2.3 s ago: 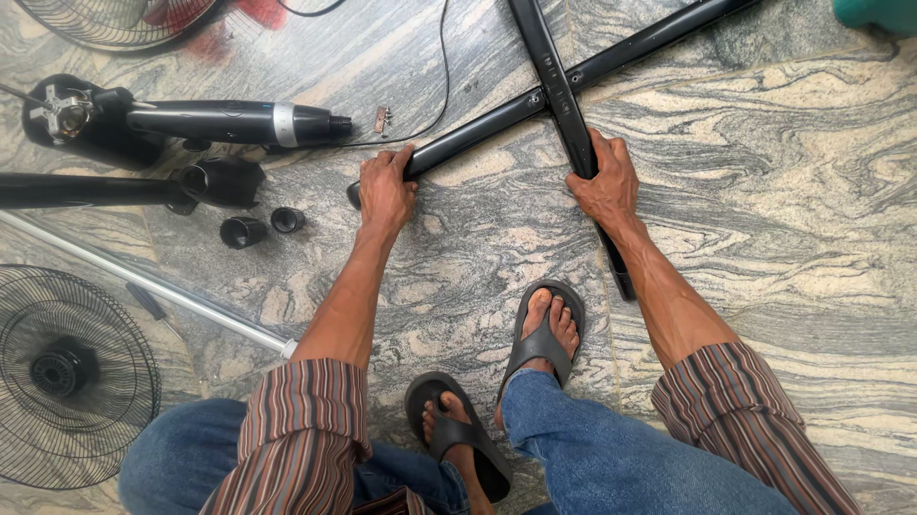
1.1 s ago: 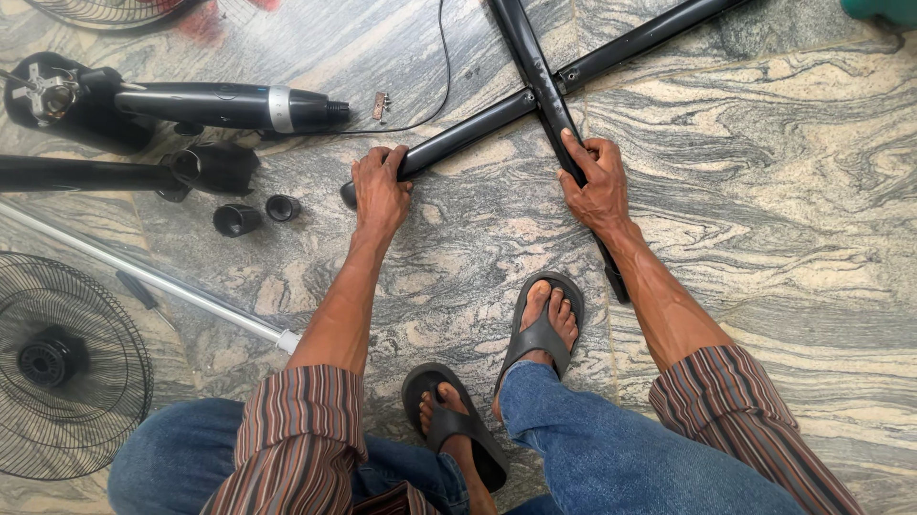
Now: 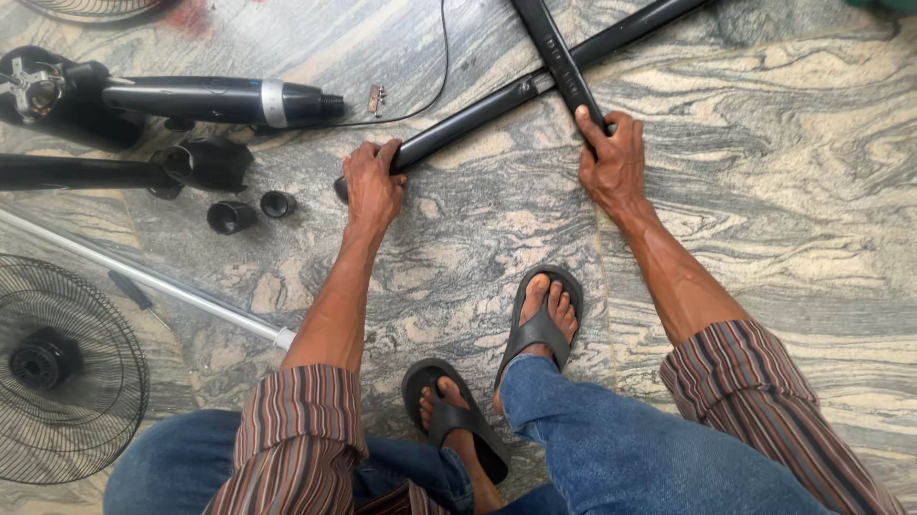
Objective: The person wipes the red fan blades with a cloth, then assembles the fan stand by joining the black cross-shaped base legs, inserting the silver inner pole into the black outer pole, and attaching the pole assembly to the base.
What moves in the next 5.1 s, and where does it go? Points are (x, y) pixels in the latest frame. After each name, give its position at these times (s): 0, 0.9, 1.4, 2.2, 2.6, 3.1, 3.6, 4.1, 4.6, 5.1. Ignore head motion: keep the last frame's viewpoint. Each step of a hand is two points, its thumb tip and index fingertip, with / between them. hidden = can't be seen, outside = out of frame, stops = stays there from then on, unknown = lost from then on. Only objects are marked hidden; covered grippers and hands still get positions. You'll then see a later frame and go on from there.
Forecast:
black base leg bar: (552, 77) (529, 90) (552, 90) (561, 154) (557, 169) (556, 171) (557, 168) (563, 161) stops
black base leg bar: (565, 69) (520, 98) (557, 106) (554, 156) (552, 167) stops
left hand: (401, 177)/(399, 140) (484, 146)/(461, 105) (381, 41)/(327, 16) (523, 216)/(503, 183) (526, 229)/(512, 203) (526, 229)/(521, 183) (541, 216)/(531, 182) (555, 185)/(547, 175) (564, 189)/(546, 179) (561, 180)/(548, 187)
right hand: (588, 148)/(579, 113) (541, 176)/(559, 136) (587, 222)/(608, 173) (566, 191)/(580, 174) (551, 198)/(569, 194) (559, 184)/(563, 196) (569, 181)/(567, 195) stops

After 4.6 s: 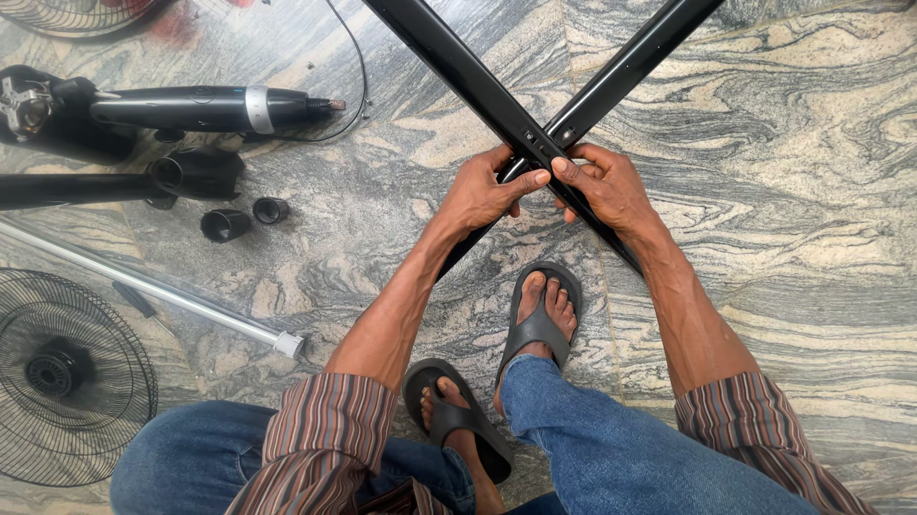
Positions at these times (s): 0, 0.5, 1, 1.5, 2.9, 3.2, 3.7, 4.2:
black base leg bar: (545, 146) (542, 148) (531, 139) (540, 116) (531, 105) (537, 135) (525, 52) (497, 32)
black base leg bar: (540, 147) (530, 147) (530, 137) (539, 114) (531, 95) (545, 96) (534, 19) (515, 0)
left hand: (546, 179)/(530, 161) (545, 166)/(533, 171) (526, 176)/(510, 142) (525, 155)/(513, 113) (505, 164)/(481, 112) (392, 226)/(363, 197) (368, 189)/(344, 161) (404, 195)/(367, 158)
right hand: (556, 165)/(553, 167) (550, 165)/(552, 170) (548, 175)/(565, 141) (551, 164)/(576, 122) (558, 166)/(579, 111) (617, 239)/(662, 209) (626, 166)/(656, 141) (604, 172)/(618, 151)

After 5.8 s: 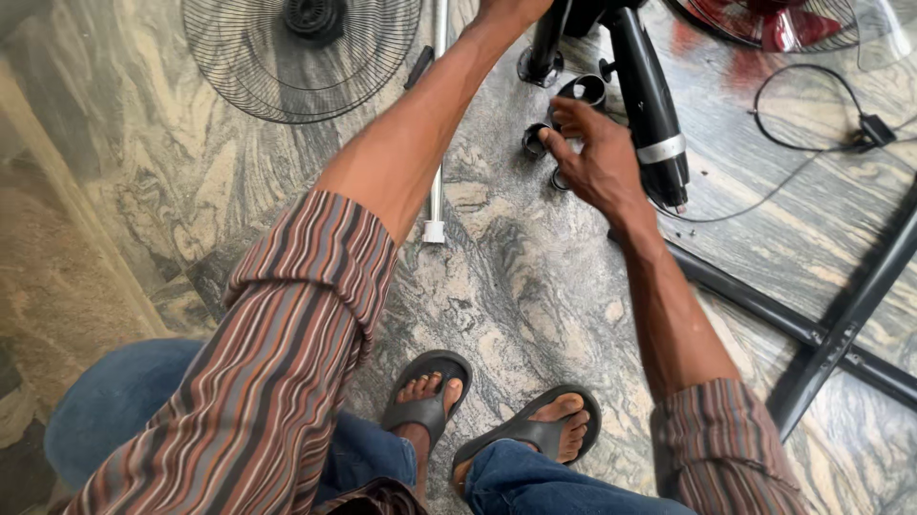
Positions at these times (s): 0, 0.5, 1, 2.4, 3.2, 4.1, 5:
black outer pole with flange: hidden hidden (573, 65) (512, 135) hidden (391, 133) (411, 126)
silver inner pole with white end: (440, 64) (440, 64) (440, 64) (440, 64) (440, 64) (440, 64) (560, 77)
right hand: (542, 132)/(556, 100) (578, 155)/(610, 118) (611, 235)/(663, 188) (557, 304)/(587, 256) (564, 338)/(536, 304) (515, 234)/(518, 224) (544, 219)/(559, 219)

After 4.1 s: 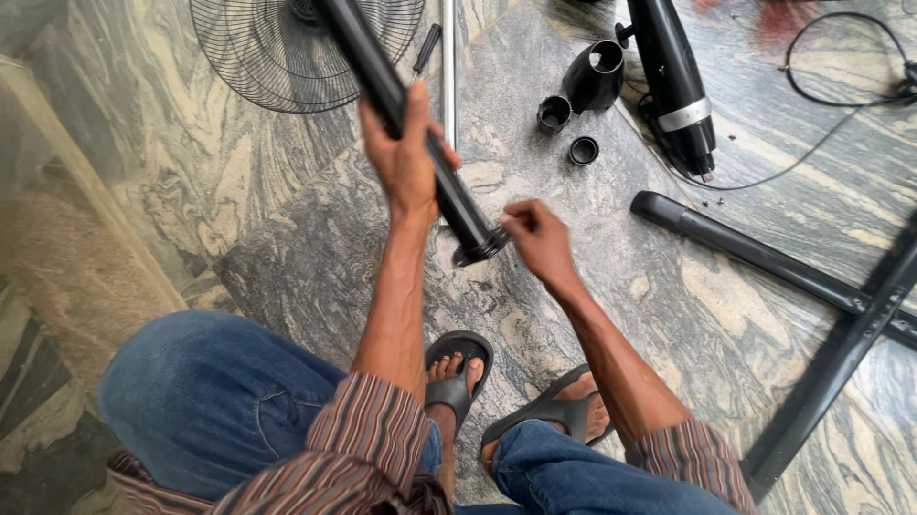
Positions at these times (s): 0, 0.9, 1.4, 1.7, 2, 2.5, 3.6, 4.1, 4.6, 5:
black outer pole with flange: (390, 103) (407, 98) (564, 142) (578, 196) (519, 174) (519, 144) (482, 10) outside outside outside
silver inner pole with white end: (449, 64) (563, 56) (866, 90) outside outside hidden outside (708, 41) outside outside
left hand: (422, 90)/(395, 67) (481, 196)/(479, 174) (605, 231)/(619, 215) (602, 225)/(615, 220) (529, 191)/(549, 197) (533, 188)/(554, 189) outside outside outside outside
right hand: (505, 218)/(509, 208) (536, 203)/(551, 204) (655, 176)/(639, 160) outside/(911, 158) outside unknown

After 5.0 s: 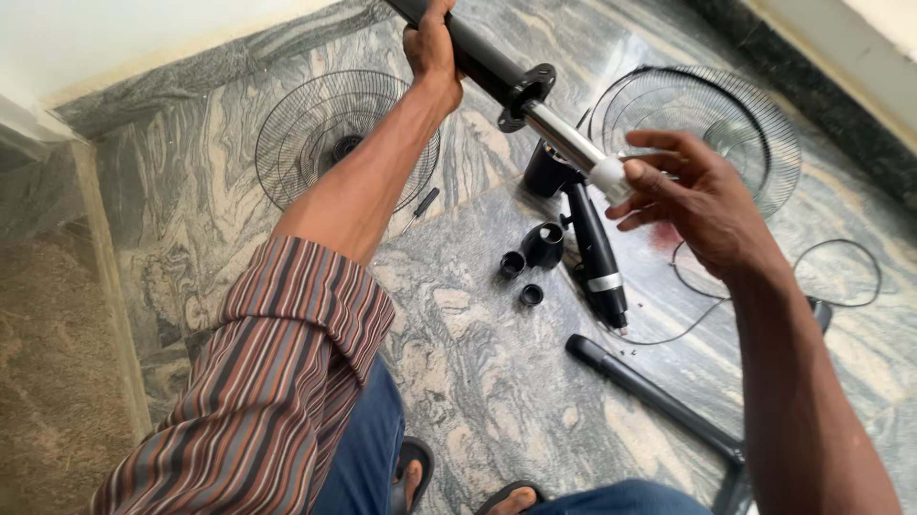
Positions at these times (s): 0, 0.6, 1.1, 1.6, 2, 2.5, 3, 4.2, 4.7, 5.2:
black outer pole with flange: (444, 26) (423, 56) (466, 61) (449, 40) (468, 53) (478, 47) (506, 38) (495, 42) (534, 61) (516, 64)
silver inner pole with white end: (562, 136) (608, 144) (625, 157) (616, 145) (621, 140) (593, 157) (537, 156) (551, 139) (564, 146) (571, 135)
left hand: outside/(440, 14) (490, 53)/(482, 63) (506, 47)/(489, 59) (501, 37)/(481, 45) (507, 39)/(490, 53) (517, 45)/(515, 47) (536, 38)/(521, 41) (524, 42)/(519, 52) (554, 59)/(563, 70) (552, 65)/(539, 74)
right hand: (628, 167)/(624, 144) (675, 155)/(675, 149) (708, 186)/(700, 168) (698, 183)/(683, 157) (708, 172)/(694, 151) (641, 200)/(643, 174) (552, 209)/(539, 191) (580, 184)/(575, 158) (567, 160)/(598, 141) (573, 157)/(605, 147)

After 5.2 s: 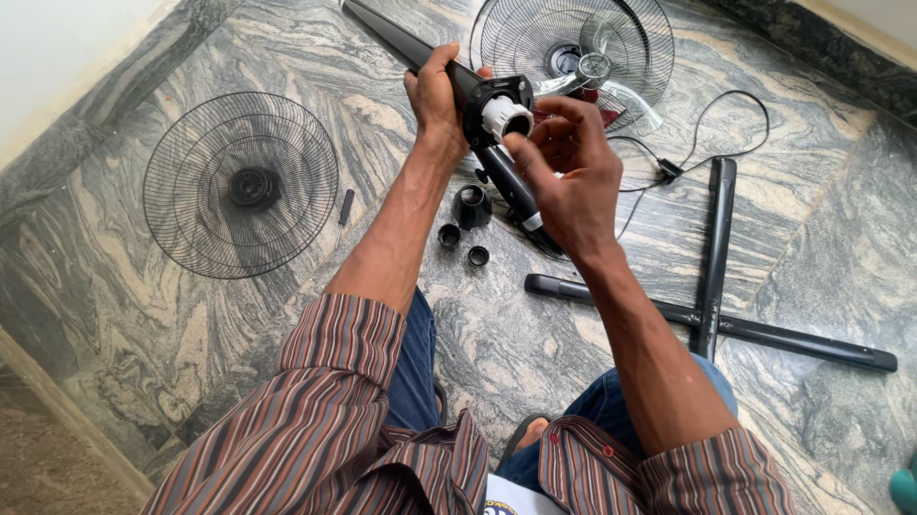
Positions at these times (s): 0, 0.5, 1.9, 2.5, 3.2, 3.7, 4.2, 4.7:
black outer pole with flange: (418, 54) (425, 55) (475, 70) (417, 56) (489, 67) (495, 73) (492, 65) (477, 48)
left hand: (456, 46)/(444, 58) (459, 47)/(429, 42) (516, 78)/(459, 57) (435, 38)/(447, 49) (515, 56)/(453, 13) (518, 65)/(463, 33) (526, 70)/(457, 29) (511, 47)/(501, 48)
right hand: (513, 140)/(539, 120) (505, 155)/(540, 127) (570, 138)/(569, 143) (540, 145)/(540, 140) (496, 215)/(521, 184) (502, 203)/(529, 170) (493, 221)/(519, 215) (526, 185)/(532, 159)

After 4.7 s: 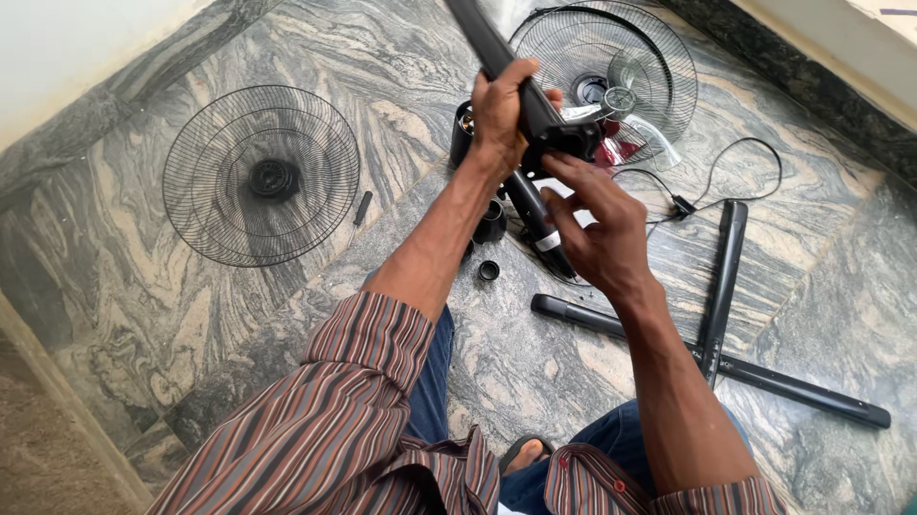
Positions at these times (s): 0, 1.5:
black outer pole with flange: (499, 60) (463, 72)
left hand: (533, 61)/(522, 61) (508, 74)/(486, 76)
right hand: (544, 195)/(551, 170) (626, 132)/(618, 136)

